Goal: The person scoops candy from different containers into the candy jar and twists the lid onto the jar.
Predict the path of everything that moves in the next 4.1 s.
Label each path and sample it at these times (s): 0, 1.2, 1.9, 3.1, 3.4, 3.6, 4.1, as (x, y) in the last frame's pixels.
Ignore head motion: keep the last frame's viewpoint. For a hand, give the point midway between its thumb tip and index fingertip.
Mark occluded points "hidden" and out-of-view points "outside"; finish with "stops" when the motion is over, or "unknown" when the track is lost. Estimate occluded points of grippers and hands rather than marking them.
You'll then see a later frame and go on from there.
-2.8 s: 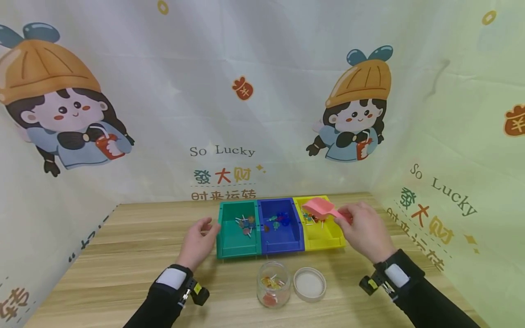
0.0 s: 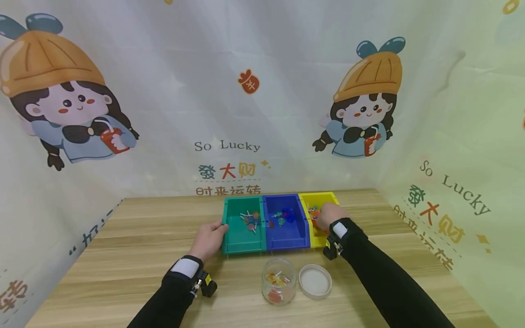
pink plastic scoop: (317, 221) (319, 212) (323, 207) (330, 208) (331, 209) stops
bunch of small colorful lollipops: (314, 212) (315, 205) (317, 199) (323, 201) (323, 202) (322, 203) (321, 207)
left hand: (222, 217) (223, 217) (223, 217) (221, 211) (226, 215) (231, 219) (248, 239)
right hand: (311, 220) (318, 221) (320, 220) (329, 218) (331, 220) stops

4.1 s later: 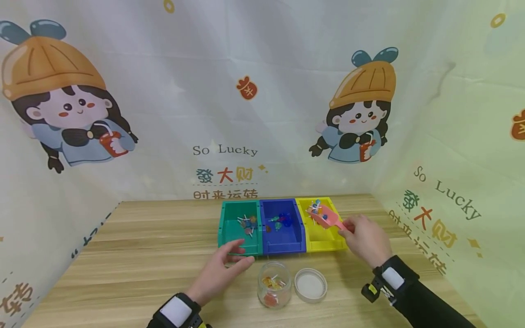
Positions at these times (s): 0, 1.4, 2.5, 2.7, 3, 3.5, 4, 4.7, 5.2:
pink plastic scoop: (327, 217) (316, 241) (308, 264) (305, 266) (301, 261) (300, 262) (300, 263) (298, 259) (291, 243)
bunch of small colorful lollipops: (317, 210) (302, 234) (291, 264) (287, 273) (284, 276) (274, 282) stops
left hand: (244, 242) (268, 270) (268, 271) (268, 271) (268, 271) (268, 271) (268, 271) (264, 264) (249, 236)
right hand: (330, 226) (322, 247) (314, 258) (311, 258) (308, 253) (307, 251) (307, 254) (308, 252) (302, 242)

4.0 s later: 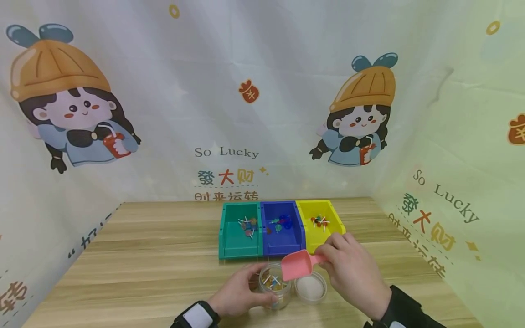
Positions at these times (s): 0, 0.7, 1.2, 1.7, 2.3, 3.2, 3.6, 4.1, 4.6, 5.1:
pink plastic scoop: (300, 264) (298, 260) (291, 244) (281, 225) (270, 216) (254, 229) (246, 236) (241, 240) hidden hidden
left hand: (268, 272) (264, 265) (249, 237) (228, 218) (217, 216) (220, 222) (221, 223) (222, 227) (222, 222) (224, 226)
right hand: (307, 255) (308, 254) (302, 244) (291, 230) (276, 222) (256, 227) (248, 229) (238, 233) (240, 223) (235, 224)

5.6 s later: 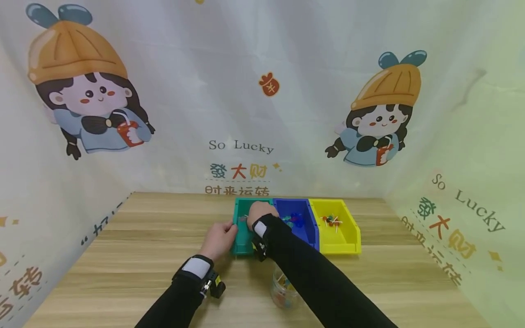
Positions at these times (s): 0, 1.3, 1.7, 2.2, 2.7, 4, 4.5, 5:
pink plastic scoop: hidden (248, 214) (253, 208) (257, 206) (262, 206) (271, 214) (282, 216) (296, 223)
bunch of small colorful lollipops: hidden (248, 208) (252, 205) (255, 204) (260, 205) (266, 213) (278, 216) (292, 224)
left hand: (232, 217) (234, 217) (234, 217) (233, 217) (233, 217) (229, 218) (233, 214) (247, 221)
right hand: (248, 216) (250, 221) (253, 220) (256, 219) (262, 218) (277, 220) (290, 220) (304, 227)

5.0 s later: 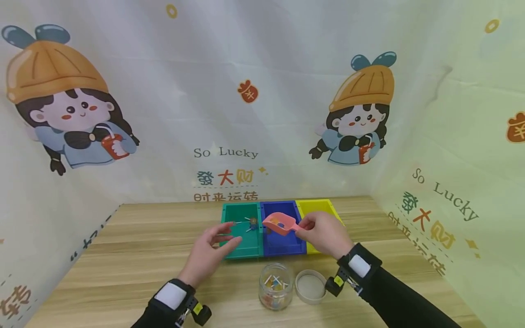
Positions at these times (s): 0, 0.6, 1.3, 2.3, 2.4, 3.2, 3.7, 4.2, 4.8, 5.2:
pink plastic scoop: (281, 224) (294, 231) (301, 243) (301, 259) (301, 260) (300, 264) (301, 265) (302, 266) (300, 261) (297, 251)
bunch of small colorful lollipops: (278, 226) (289, 231) (295, 242) (295, 261) (295, 263) (276, 282) (276, 282) (276, 282) hidden hidden
left hand: (233, 225) (255, 247) (269, 268) (272, 270) (272, 271) (271, 271) (271, 271) (271, 272) (268, 260) (259, 246)
right hand: (289, 228) (301, 235) (309, 245) (310, 257) (310, 256) (304, 256) (306, 257) (306, 258) (306, 255) (305, 247)

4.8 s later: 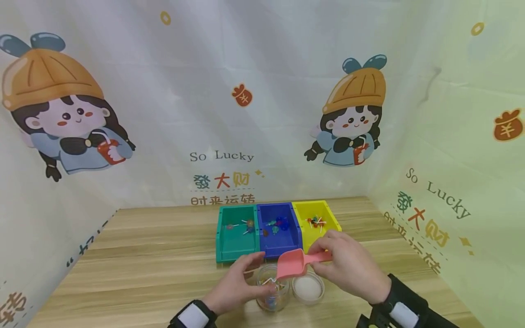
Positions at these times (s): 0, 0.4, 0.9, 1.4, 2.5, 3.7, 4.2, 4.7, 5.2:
pink plastic scoop: (295, 261) (293, 252) (293, 234) (295, 224) (281, 240) (274, 229) (272, 229) stops
left hand: (264, 261) (256, 248) (235, 223) (217, 218) (217, 225) stops
right hand: (301, 256) (300, 248) (299, 232) (298, 224) (278, 231) (269, 225) stops

